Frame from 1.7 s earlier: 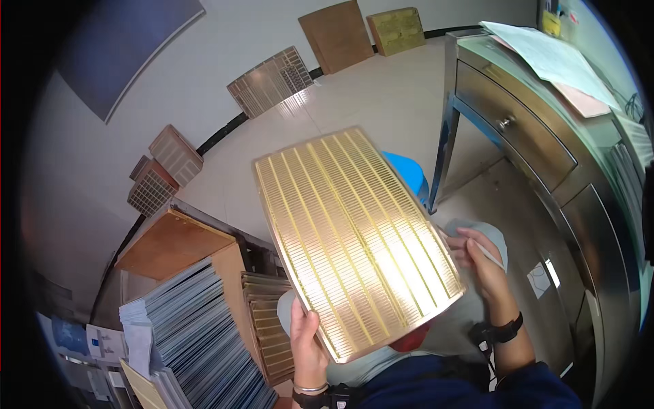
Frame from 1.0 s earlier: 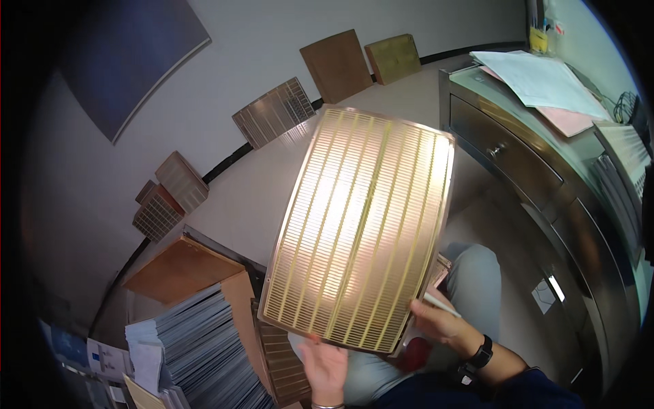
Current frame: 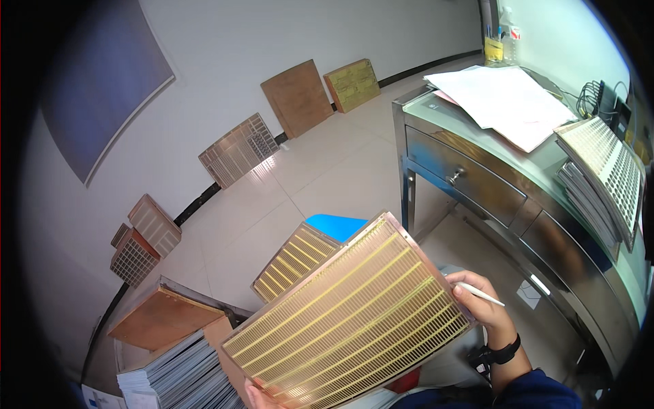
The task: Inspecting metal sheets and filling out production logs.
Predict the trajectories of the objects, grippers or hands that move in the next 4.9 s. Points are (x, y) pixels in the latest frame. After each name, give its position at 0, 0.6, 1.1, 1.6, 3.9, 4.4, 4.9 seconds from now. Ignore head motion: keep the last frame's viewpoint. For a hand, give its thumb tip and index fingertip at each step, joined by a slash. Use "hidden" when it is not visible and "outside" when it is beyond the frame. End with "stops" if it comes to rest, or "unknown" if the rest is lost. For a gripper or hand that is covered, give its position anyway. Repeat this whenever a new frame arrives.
copper sheet with gold stripes: (353, 317) (356, 336) (331, 322) (320, 311) (354, 316) (362, 325) (360, 325)
white pen-shaped tool: (476, 292) (484, 287) (450, 307) (460, 310) (494, 274) (476, 288) (469, 292)
left hand: (265, 389)/(252, 376) (235, 383)/(247, 367) (268, 380)/(275, 359) (305, 369)/(305, 352) (274, 376)/(278, 366) (261, 380)/(266, 372) (267, 389)/(262, 378)
right hand: (454, 287)/(443, 283) (463, 280)/(455, 267) (426, 301)/(411, 284) (433, 302)/(418, 292) (478, 260)/(464, 252) (456, 279)/(443, 276) (449, 284)/(436, 281)

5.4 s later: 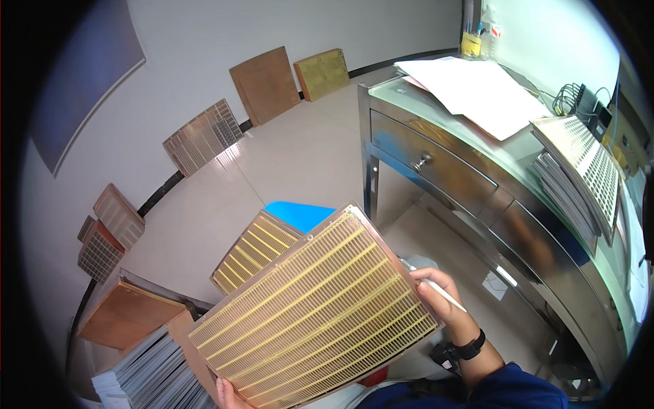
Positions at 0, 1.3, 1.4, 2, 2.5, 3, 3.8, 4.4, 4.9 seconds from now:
copper sheet with gold stripes: (317, 315) (255, 289) (256, 290) (289, 298) (283, 258) (295, 308) (317, 316) (338, 357) (295, 353)
white pen-shaped tool: (437, 288) (404, 322) (406, 316) (413, 306) (378, 335) (458, 255) (440, 275) (428, 244) (433, 283)
left hand: (225, 383)/(227, 374) (284, 364)/(280, 345) (281, 366)/(277, 346) (261, 368)/(273, 353) (274, 376)/(277, 354) (241, 378)/(246, 365) (224, 381)/(225, 368) (208, 388)/(211, 376) (207, 387)/(216, 371)
right hand: (419, 285)/(405, 278) (381, 325)/(362, 308) (386, 319)/(365, 304) (390, 309)/(371, 297) (352, 336)/(334, 318) (447, 243)/(432, 230) (418, 267)/(403, 263) (429, 258)/(424, 250) (411, 280)/(396, 267)

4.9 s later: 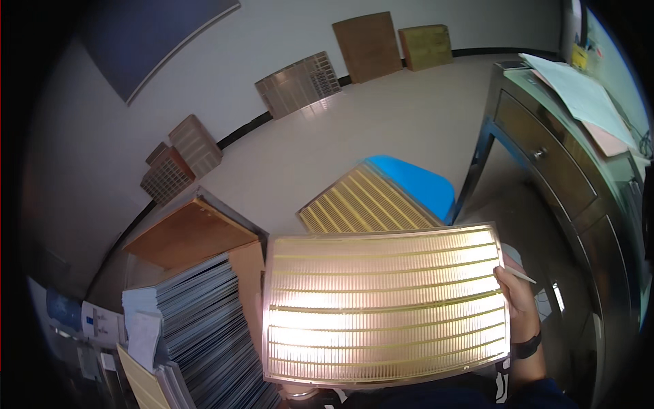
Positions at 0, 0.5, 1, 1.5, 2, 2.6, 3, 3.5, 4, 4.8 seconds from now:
copper sheet with gold stripes: (386, 307) (369, 288) (484, 261) (450, 266) (294, 314) (286, 335) stops
copper sheet with gold stripes: (366, 207) (366, 207) (366, 207) (366, 207) (366, 207) (366, 207) (381, 246) (384, 250) (400, 239) (402, 262)
white pen-shaped tool: (517, 274) (523, 274) (514, 287) (506, 275) (430, 305) (483, 256) (469, 262) (486, 268) (492, 285) (542, 265)
left hand: (257, 324)/(275, 310) (249, 344)/(270, 310) (253, 334)/(265, 313) (279, 336)/(286, 319) (325, 349)/(325, 336) (291, 349)/(297, 335) (347, 319)/(349, 306) (353, 316)/(339, 295) (302, 325)/(320, 297) (293, 325)/(298, 312)
right hand: (500, 265)/(488, 248) (509, 259)/(501, 239) (499, 277)/(487, 252) (484, 266)/(476, 243) (411, 301)/(401, 265) (470, 252)/(469, 237) (463, 266)/(459, 249) (470, 261)/(466, 246) (470, 277)/(456, 255) (530, 245)/(520, 229)

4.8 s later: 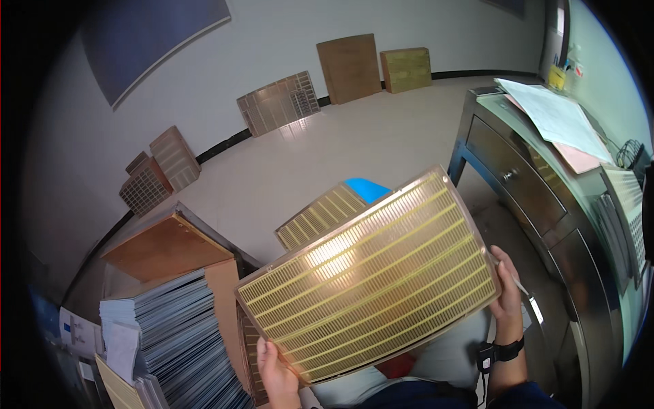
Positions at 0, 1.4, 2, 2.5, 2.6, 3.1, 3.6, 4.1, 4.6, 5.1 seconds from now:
copper sheet with gold stripes: (372, 281) (366, 302) (364, 298) (369, 314) (371, 319) (356, 287) (338, 278) (331, 280) (344, 276) (344, 277)
white pen-shaped tool: (514, 280) (496, 288) (491, 293) (499, 291) (493, 285) (473, 295) (474, 297) (465, 302) (471, 309) (463, 315)
left hand: (269, 341)/(274, 329) (248, 342)/(256, 334) (243, 352)/(241, 338) (230, 337)/(247, 322) (229, 338)/(245, 324) (273, 345)/(287, 321) (306, 335)/(301, 314) (300, 333)/(296, 312) (289, 335)/(290, 315) (282, 337)/(284, 319)
right hand: (501, 261)/(491, 247) (479, 280)/(468, 269) (474, 291)/(465, 276) (479, 285)/(476, 275) (480, 281)/(473, 266) (455, 283)/(441, 263) (460, 286)/(446, 275) (450, 292)/(440, 283) (453, 297)/(441, 288) (444, 306)/(432, 292)

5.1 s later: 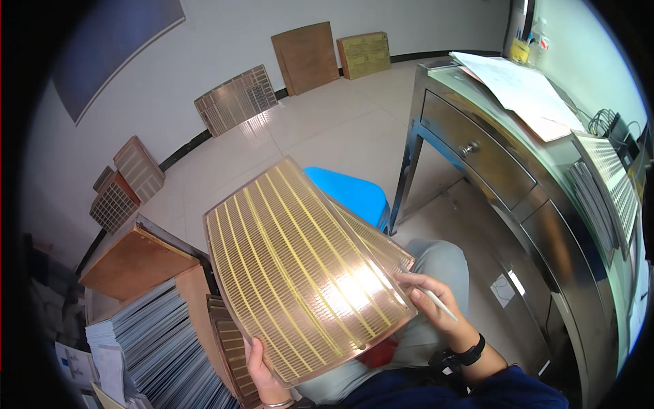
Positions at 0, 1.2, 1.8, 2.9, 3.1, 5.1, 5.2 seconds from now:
copper sheet with gold stripes: (305, 271) (329, 273) (343, 284) (353, 284) (336, 283) (308, 218) (304, 209)
white pen-shaped tool: (435, 300) (486, 257) (472, 266) (468, 267) (468, 273) (416, 297) (397, 318)
left hand: (255, 338)/(255, 319) (245, 346)/(247, 330) (241, 353)/(240, 339) (230, 350)/(236, 336) (219, 353)/(218, 338) (244, 346)/(263, 319) (261, 350)/(283, 321)
right hand: (414, 292)/(399, 277) (473, 242)/(461, 224) (459, 263)/(446, 252) (452, 256)/(436, 246) (448, 265)/(439, 253) (391, 290)/(372, 270) (369, 316)/(350, 301)

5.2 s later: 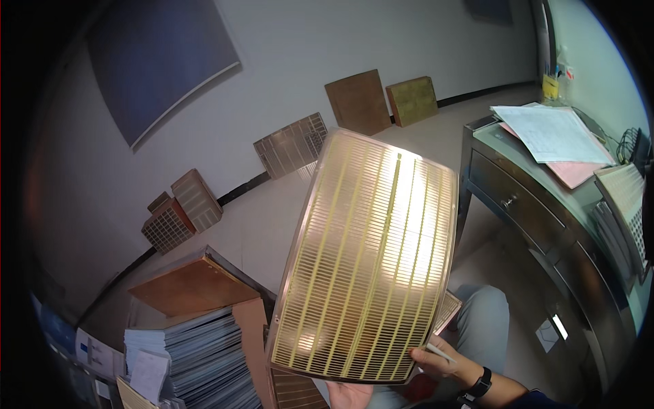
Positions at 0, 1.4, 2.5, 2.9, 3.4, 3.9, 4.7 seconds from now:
copper sheet with gold stripes: (368, 258) (290, 388) (297, 381) (272, 388) stops
copper sheet with gold stripes: (344, 257) (344, 257) (344, 257) (382, 293) (380, 303) (379, 289) (375, 320)
white pen-shaped tool: (440, 353) (494, 301) (443, 289) (460, 292) (468, 304) (460, 321) (505, 286)
left hand: (313, 376)/(338, 353) (286, 378)/(301, 364) (320, 405)/(330, 393) (346, 351)/(349, 340) (352, 357)/(346, 339) (296, 366)/(318, 341) (285, 375)/(290, 364)
right hand: (416, 351)/(401, 338) (465, 306)/(458, 292) (432, 291)/(425, 276) (452, 295)/(447, 278) (449, 304)/(448, 290) (436, 315)/(430, 297) (497, 276)/(486, 265)

